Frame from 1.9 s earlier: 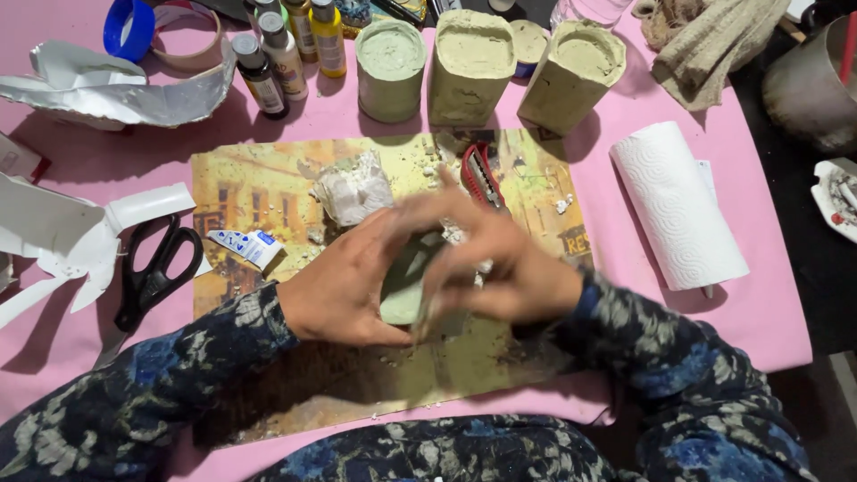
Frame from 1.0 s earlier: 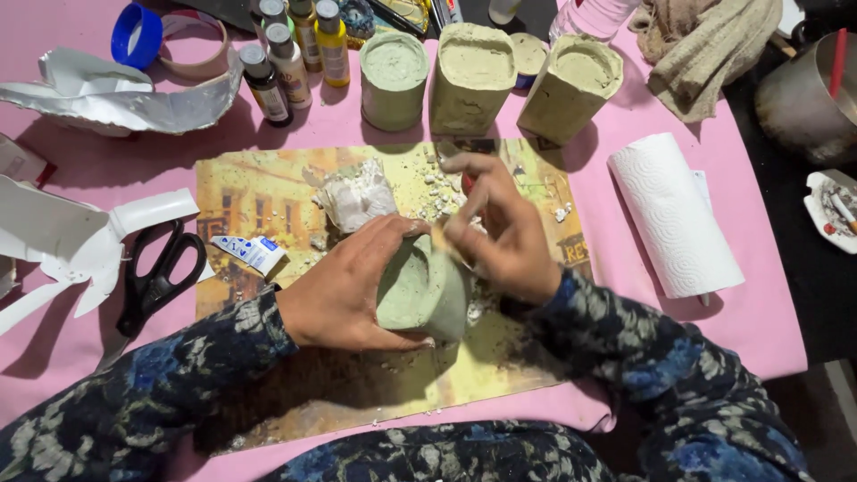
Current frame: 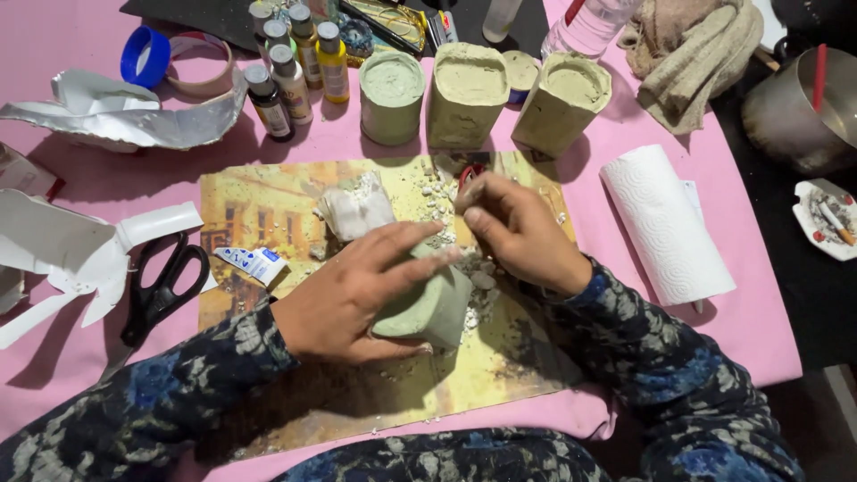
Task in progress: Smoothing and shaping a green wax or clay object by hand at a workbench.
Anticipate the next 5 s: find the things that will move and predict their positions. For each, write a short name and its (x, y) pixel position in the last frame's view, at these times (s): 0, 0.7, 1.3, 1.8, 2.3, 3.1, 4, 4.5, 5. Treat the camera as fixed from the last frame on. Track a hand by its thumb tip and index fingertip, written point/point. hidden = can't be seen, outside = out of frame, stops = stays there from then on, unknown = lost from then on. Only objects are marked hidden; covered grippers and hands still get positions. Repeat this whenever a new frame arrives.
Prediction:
pale green rounded-square clay pot: (426, 297) (401, 283) (395, 275) (426, 241) (422, 273) (430, 272) (431, 291) (410, 283) (403, 287)
small piece of sandpaper: (469, 197) hidden hidden hidden hidden hidden (472, 228) (463, 240) (474, 222)
left hand: (421, 349)/(452, 252) (408, 338)/(434, 330) (444, 340)/(434, 257) (432, 331)/(418, 278) (429, 345)/(425, 255) (426, 345)/(394, 199) (419, 348)/(412, 257) (396, 359)/(410, 232) (393, 345)/(419, 240)
right hand: (472, 205)/(471, 197) (451, 370)/(414, 231) (422, 348)/(425, 233) (451, 305)/(450, 187) (453, 342)/(421, 232) (461, 342)/(426, 227) (473, 226)/(463, 211) (455, 260)/(464, 228) (469, 230)/(471, 222)

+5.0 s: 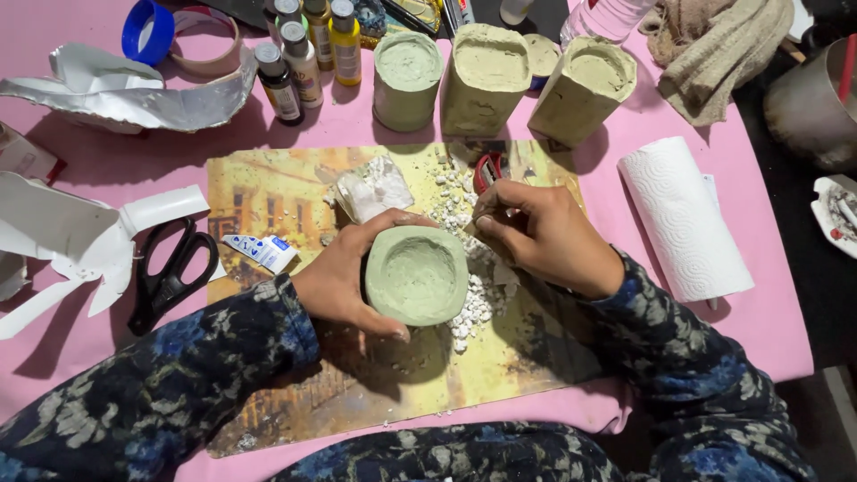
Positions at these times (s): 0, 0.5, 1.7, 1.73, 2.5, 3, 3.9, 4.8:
small piece of sandpaper: (489, 212) (430, 248) hidden hidden hidden hidden hidden hidden
right hand: (484, 219)/(486, 212) (432, 250)/(425, 228) (435, 253)/(424, 238) (432, 257)/(419, 241) (435, 253)/(433, 235) (423, 261)/(412, 252) (426, 254)/(412, 237) (426, 264)/(396, 246)

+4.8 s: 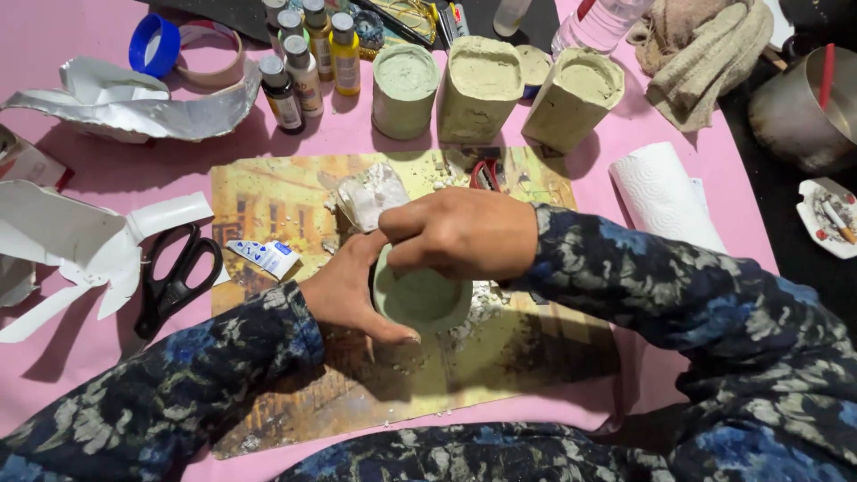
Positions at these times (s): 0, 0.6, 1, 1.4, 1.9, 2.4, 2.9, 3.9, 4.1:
small piece of sandpaper: hidden hidden hidden (528, 228) (538, 270) (523, 258) (466, 260) (419, 251) (409, 280)
left hand: (407, 333)/(426, 245) (409, 336)/(429, 242) (408, 337)/(427, 248) (411, 350)/(424, 223) (448, 337)/(475, 290) (443, 349)/(469, 305) (454, 343)/(412, 211) (446, 334)/(405, 202) (445, 335)/(405, 202)
right hand: (427, 268)/(397, 251) (438, 276)/(417, 256) (436, 273)/(422, 258) (529, 243)/(521, 222) (547, 265)/(533, 265) (536, 252)/(517, 249) (475, 280)/(469, 261) (455, 284)/(421, 254) (446, 311)/(412, 280)

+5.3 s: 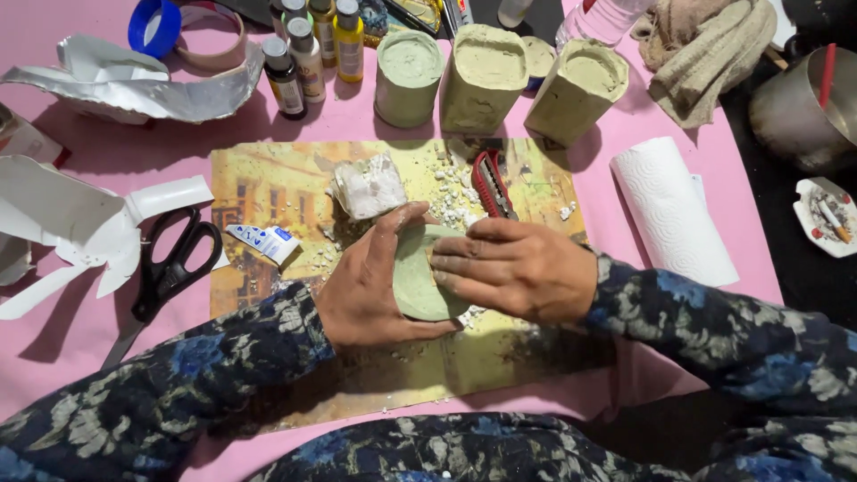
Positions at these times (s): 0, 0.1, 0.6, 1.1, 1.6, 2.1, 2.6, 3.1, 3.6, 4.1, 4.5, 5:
small piece of sandpaper: (434, 260) (433, 289) (438, 281) hidden hidden hidden hidden (468, 350) (454, 313) (441, 275) hidden hidden
left hand: (449, 330)/(420, 204) (444, 332)/(421, 204) (442, 334)/(421, 208) (447, 330)/(421, 207) (447, 327)/(422, 207) (448, 323)/(418, 200) (442, 329)/(419, 198) (443, 325)/(420, 199) (434, 333)/(410, 198) (435, 327)/(414, 195) (437, 316)/(412, 194) (436, 325)/(413, 196)
right hand: (470, 293)/(438, 275) (473, 304)/(434, 286) (465, 304)/(433, 288) (472, 302)/(444, 281) (476, 286)/(452, 271) (457, 327)/(418, 276) (452, 389)/(444, 306) (478, 341)/(452, 312) (441, 280)/(430, 237) (462, 325)/(429, 285) (416, 294)/(413, 260) (429, 262)/(427, 225)

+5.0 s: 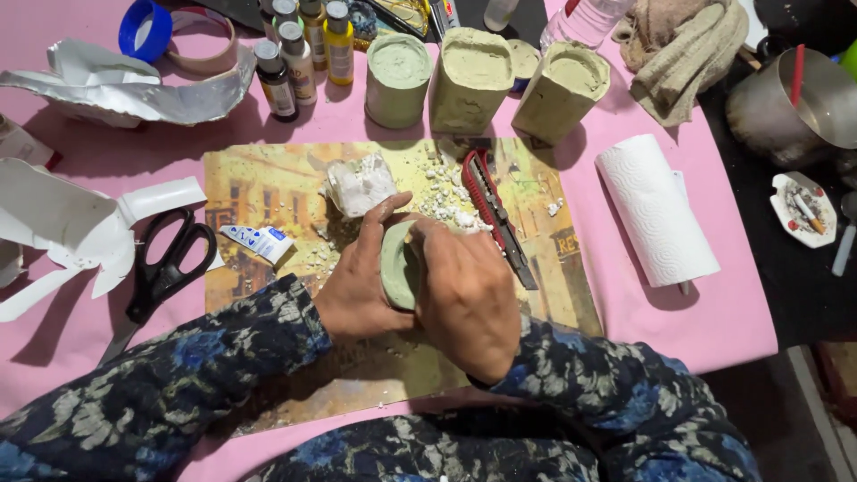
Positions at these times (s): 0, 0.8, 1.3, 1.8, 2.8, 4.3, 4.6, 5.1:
small piece of sandpaper: hidden hidden hidden hidden (481, 260) (414, 259) (420, 260) (422, 261)
right hand: (419, 256)/(416, 220) (413, 259)/(411, 238) (416, 251)/(422, 238) (426, 248)/(431, 234) (480, 222)/(474, 234) (413, 280)/(419, 246) (407, 280)/(418, 258) (414, 283)/(424, 258)

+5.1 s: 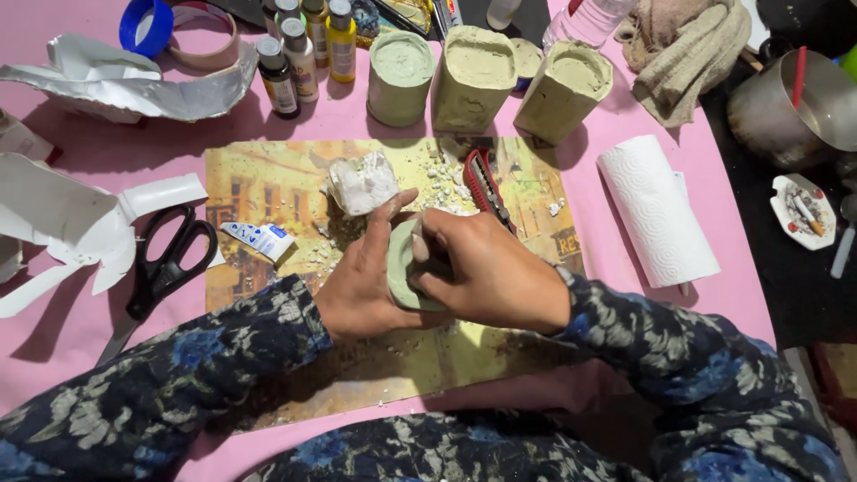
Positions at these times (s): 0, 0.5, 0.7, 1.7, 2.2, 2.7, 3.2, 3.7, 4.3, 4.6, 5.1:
right hand: (420, 282)/(429, 258) (418, 270)/(427, 243) (415, 287)/(425, 257) (437, 281)/(439, 251) (428, 271)/(428, 244) (425, 267)/(434, 247) (426, 260)/(441, 248) (423, 262)/(438, 245) (422, 261)/(439, 247) (422, 261)/(437, 245) (431, 286)/(447, 264)

